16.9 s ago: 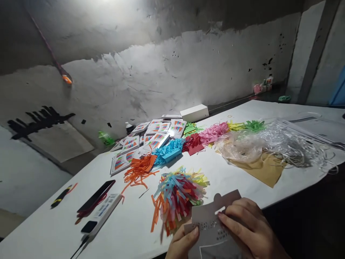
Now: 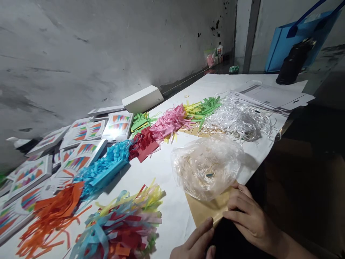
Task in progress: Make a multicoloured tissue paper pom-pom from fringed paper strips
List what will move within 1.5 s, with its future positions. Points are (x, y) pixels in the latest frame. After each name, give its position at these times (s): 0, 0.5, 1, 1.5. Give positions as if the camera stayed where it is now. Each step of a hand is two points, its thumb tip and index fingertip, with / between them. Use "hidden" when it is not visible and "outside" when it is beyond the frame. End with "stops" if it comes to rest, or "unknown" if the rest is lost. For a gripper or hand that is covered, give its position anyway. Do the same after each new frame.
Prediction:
brown paper envelope: (211, 206) (217, 212) (218, 220) (218, 220)
right hand: (233, 210)/(225, 220) (242, 224)/(232, 233) unknown

